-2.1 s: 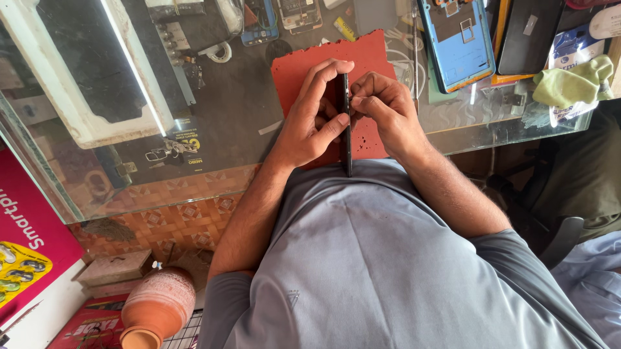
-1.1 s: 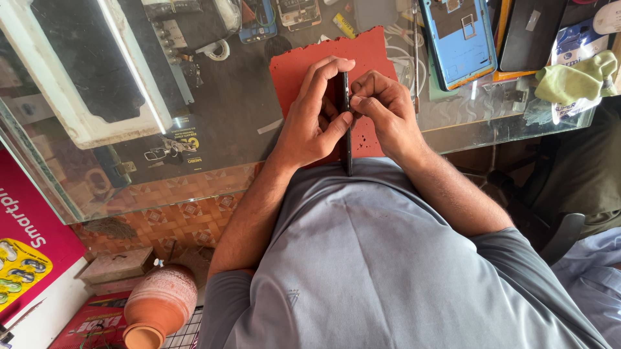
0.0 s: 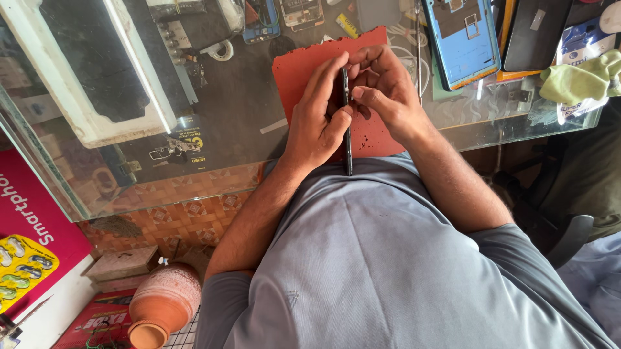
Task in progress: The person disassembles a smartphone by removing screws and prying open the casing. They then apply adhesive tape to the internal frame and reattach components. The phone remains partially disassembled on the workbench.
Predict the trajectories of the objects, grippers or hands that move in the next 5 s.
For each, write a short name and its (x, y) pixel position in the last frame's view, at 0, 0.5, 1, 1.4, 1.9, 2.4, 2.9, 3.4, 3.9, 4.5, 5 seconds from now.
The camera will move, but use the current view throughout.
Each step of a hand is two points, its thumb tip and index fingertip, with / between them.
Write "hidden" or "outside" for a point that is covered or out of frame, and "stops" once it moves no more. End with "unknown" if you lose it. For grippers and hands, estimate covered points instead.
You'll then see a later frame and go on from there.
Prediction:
opened smartphone with exposed battery: (347, 120) (346, 121) (331, 121) (335, 115) (372, 126) (390, 132) (399, 127) (398, 131) (385, 143) (370, 109) (377, 119)
left hand: (342, 109)/(341, 54) (347, 109)/(343, 57) (320, 113)/(318, 63) (325, 117)/(320, 86) (332, 131)/(354, 111) (356, 149)/(367, 124) (361, 153)/(372, 132) (368, 161)/(373, 137) (365, 160)/(368, 122) (351, 144)/(360, 90) (373, 148)/(371, 95)
right hand: (358, 89)/(359, 64) (351, 94)/(355, 62) (368, 76)/(372, 59) (366, 87)/(372, 63) (384, 123)/(389, 85) (377, 152)/(398, 101) (374, 154)/(400, 113) (377, 158)/(405, 127) (394, 147)/(377, 108) (364, 134)/(398, 56) (379, 140)/(372, 79)

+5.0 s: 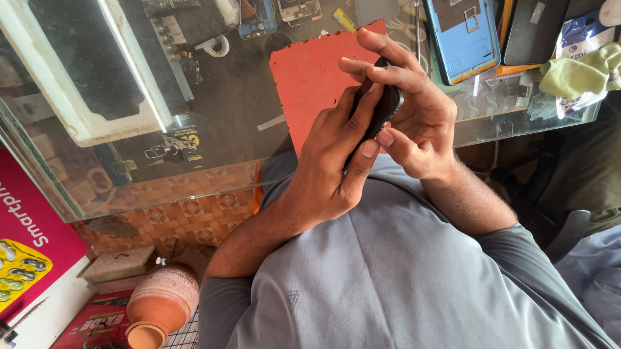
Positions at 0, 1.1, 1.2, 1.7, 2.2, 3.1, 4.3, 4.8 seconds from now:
opened smartphone with exposed battery: (380, 111) (357, 122) (356, 125) (338, 124) (322, 116) (340, 116) (379, 138) (395, 159)
left hand: (376, 141)/(374, 87) (308, 100)/(375, 94) (306, 98)/(376, 96) (299, 91)/(357, 95) (291, 83)/(339, 83) (329, 104)/(358, 86) (353, 161)/(367, 122) (372, 178)/(386, 151)
right hand: (382, 132)/(375, 70) (444, 93)/(396, 42) (445, 91)/(393, 52) (394, 102)/(362, 54) (387, 88)/(366, 44) (353, 113)/(371, 49) (360, 164)/(385, 112) (363, 182)/(398, 139)

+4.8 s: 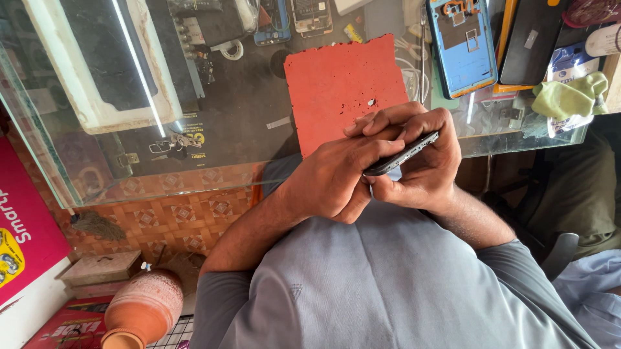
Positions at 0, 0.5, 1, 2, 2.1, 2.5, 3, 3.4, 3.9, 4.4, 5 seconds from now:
opened smartphone with exposed battery: (401, 155) (402, 148) (389, 127) (342, 98) (344, 96) (344, 97) (367, 108) (369, 115) (369, 127) (372, 128) (377, 124)
left hand: (377, 174)/(394, 144) (373, 170)/(394, 135) (362, 155)/(377, 111) (333, 107)/(319, 76) (336, 111)/(319, 75) (330, 107)/(324, 81) (344, 128)/(342, 94) (346, 133)/(352, 108) (347, 135)/(353, 116) (351, 134)/(358, 116) (362, 129)/(370, 109)
right hand: (370, 176)/(405, 136) (374, 170)/(408, 130) (367, 149)/(397, 113) (374, 121)/(395, 79) (349, 140)/(377, 84) (347, 137)/(371, 81) (354, 140)/(399, 89) (353, 149)/(401, 97) (397, 121)/(397, 104) (393, 117)/(396, 106) (400, 109)/(400, 102)

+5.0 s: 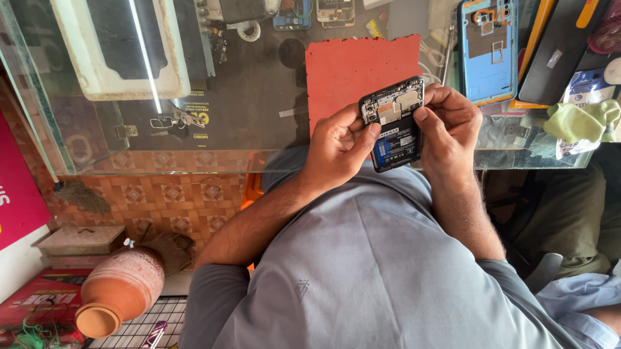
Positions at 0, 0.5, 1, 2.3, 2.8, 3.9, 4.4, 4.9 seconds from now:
opened smartphone with exposed battery: (393, 124) (392, 124) (386, 124) (351, 96) (362, 90) (368, 92) (363, 86) (363, 86)
red work mat: (364, 98) (364, 98) (364, 98) (364, 98) (364, 98) (356, 89) (368, 90) (363, 85)
left hand: (377, 127)/(388, 108) (377, 123)/(385, 112) (371, 124)/(381, 108) (339, 87)/(347, 83) (342, 103)/(307, 60) (332, 104)/(314, 83) (329, 86)/(314, 49) (337, 83)/(324, 58)
right hand: (418, 111)/(419, 105) (418, 110)/(418, 102) (410, 111)/(411, 105) (343, 147)/(386, 79) (363, 134)/(391, 72) (374, 134)/(415, 81) unknown

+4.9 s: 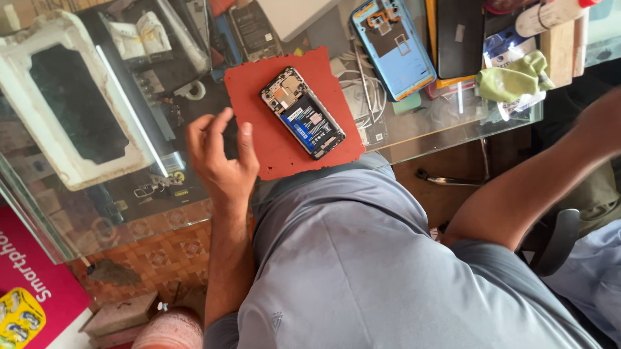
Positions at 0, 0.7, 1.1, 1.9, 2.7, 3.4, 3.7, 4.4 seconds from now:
roll of adhesive tape with yellow core: hidden (288, 148) (292, 147) (272, 145) (283, 135) (288, 134) (314, 140) (379, 136)
left hand: (249, 124)/(229, 108) (268, 147)/(262, 128) (294, 164)/(283, 140) (306, 162)/(279, 132) (305, 148)/(300, 144) (311, 148)/(309, 142) (342, 158)/(331, 144) (389, 151)/(405, 131)
right hand: (603, 19)/(609, 15) (321, 162)/(310, 161) (311, 153)/(304, 134) (312, 134)/(313, 135) (320, 138)/(337, 116) (335, 149)/(335, 140) (371, 143)/(370, 135) (431, 119)/(438, 116)

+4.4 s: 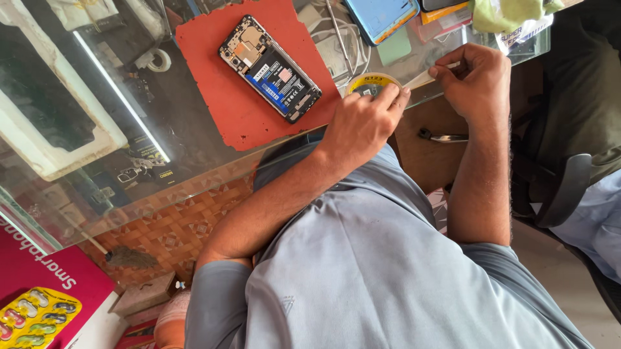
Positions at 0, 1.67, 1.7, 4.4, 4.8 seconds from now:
roll of adhesive tape with yellow core: (375, 95) (391, 94) (391, 94) (386, 100) (389, 96)
left hand: (385, 111)/(402, 86) (371, 105)/(389, 81) (371, 104)/(389, 80) (382, 116)/(386, 82) (380, 114)/(380, 95)
right hand: (435, 68)/(443, 64) (391, 79)/(423, 101) (392, 79)/(422, 100) outside (442, 84)/(441, 74)

